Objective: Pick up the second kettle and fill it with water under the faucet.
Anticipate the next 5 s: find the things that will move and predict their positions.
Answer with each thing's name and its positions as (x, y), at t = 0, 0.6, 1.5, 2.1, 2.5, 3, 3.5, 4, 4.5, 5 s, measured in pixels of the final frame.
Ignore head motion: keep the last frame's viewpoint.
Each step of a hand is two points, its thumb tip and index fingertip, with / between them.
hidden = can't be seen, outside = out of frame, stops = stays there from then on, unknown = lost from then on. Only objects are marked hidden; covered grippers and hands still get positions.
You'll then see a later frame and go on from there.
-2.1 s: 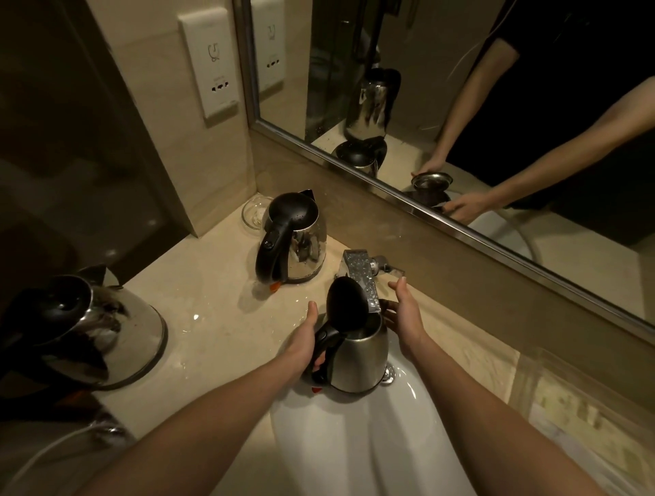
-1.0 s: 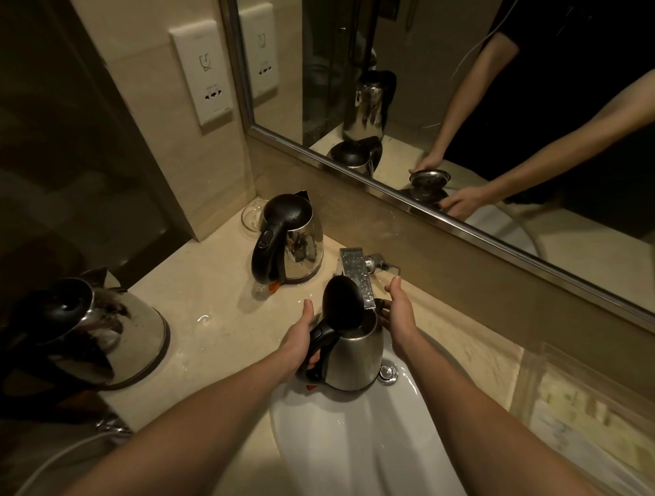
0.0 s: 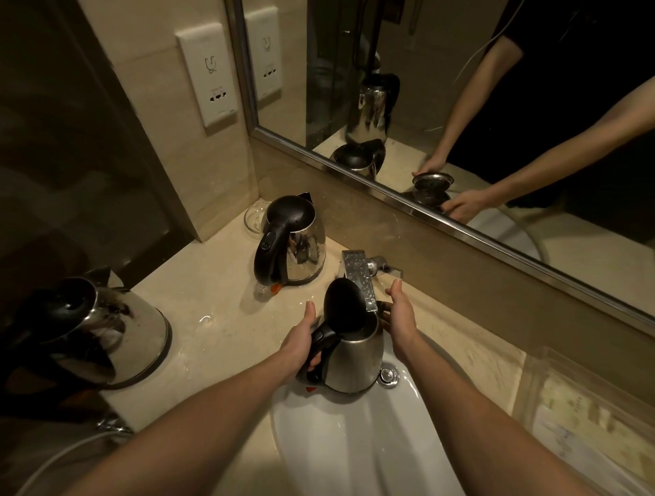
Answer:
left hand: (312, 303)/(320, 349) (313, 302)/(323, 349) (312, 302)/(321, 349) (312, 301)/(322, 349) (312, 301)/(320, 349) (313, 301)/(324, 348) (314, 299)/(326, 346) stops

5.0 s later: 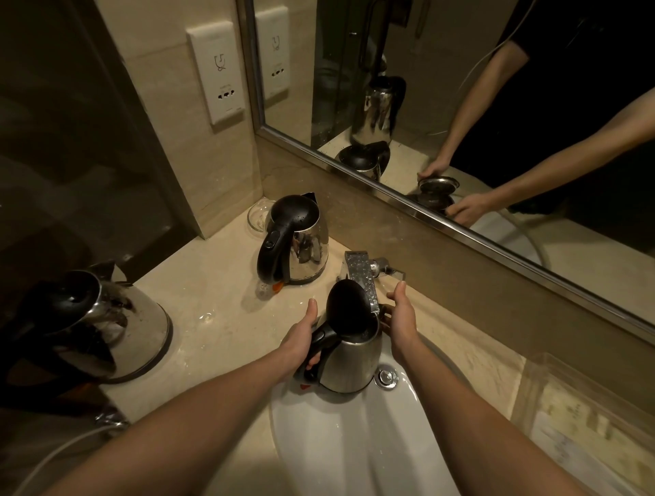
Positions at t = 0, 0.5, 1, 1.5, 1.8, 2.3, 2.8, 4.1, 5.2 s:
right hand: (401, 281)/(384, 291) (404, 277)/(383, 291) (405, 278)/(385, 290) (404, 277)/(385, 290) (403, 278)/(385, 293) (403, 279)/(386, 294) (404, 277)/(386, 293) (406, 278)/(388, 290) (407, 271)/(400, 277)

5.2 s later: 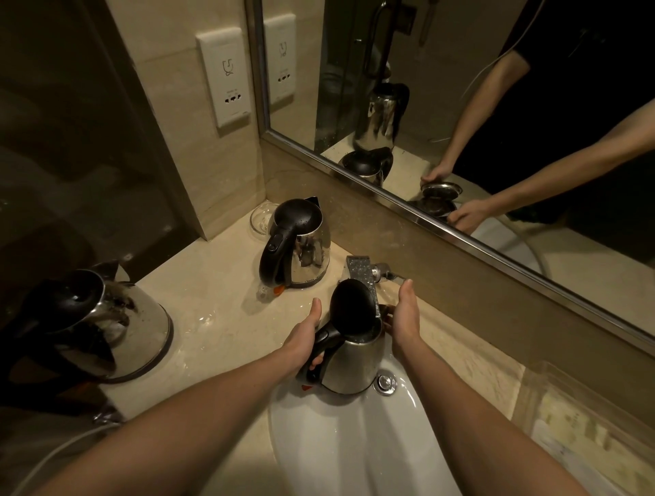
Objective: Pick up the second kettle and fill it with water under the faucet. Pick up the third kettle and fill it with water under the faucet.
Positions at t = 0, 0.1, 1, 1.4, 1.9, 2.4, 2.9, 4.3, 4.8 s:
brushed steel kettle with black lid: (348, 350) (348, 350) (347, 350) (342, 363) (341, 375) (307, 370) (250, 331) (218, 282) (209, 286)
left hand: (319, 299)/(332, 345) (318, 299)/(332, 345) (319, 299)/(329, 345) (311, 311)/(329, 344) (304, 318)/(320, 353) (250, 327)/(266, 388) (168, 300)/(215, 339) (168, 265)/(180, 286) (258, 237)/(256, 253)
right hand: (409, 277)/(401, 283) (409, 277)/(401, 282) (404, 280)/(395, 284) (374, 291)/(389, 292) (362, 310)/(382, 300) (332, 324)/(340, 309) (263, 252)/(263, 261) (229, 221)/(241, 218) (323, 199)/(329, 198)

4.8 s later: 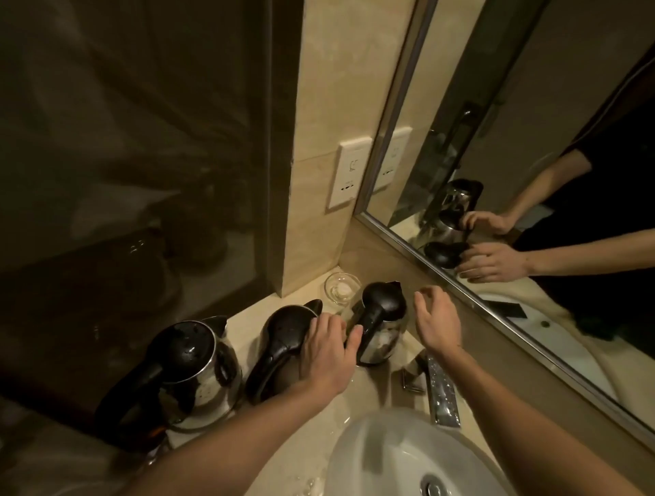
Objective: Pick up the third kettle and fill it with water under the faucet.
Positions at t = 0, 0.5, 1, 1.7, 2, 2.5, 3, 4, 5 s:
polished steel kettle with orange switch: (377, 322) (377, 316) (377, 323) (382, 393) (384, 448) outside outside (435, 465) (430, 459)
left hand: (360, 324)/(348, 335) (365, 315)/(358, 329) (357, 309)/(365, 343) (352, 340)/(352, 385) (358, 389)/(355, 436) (375, 442)/outside (390, 435)/outside (382, 394)/(398, 430) (391, 394)/(406, 446)
right hand: (416, 292)/(418, 290) (403, 277)/(403, 280) (406, 272)/(383, 289) (444, 323)/(410, 337) (470, 373)/(436, 371) (495, 435)/(465, 432) (506, 449)/(481, 440) (484, 392)/(456, 381) (482, 394)/(449, 403)

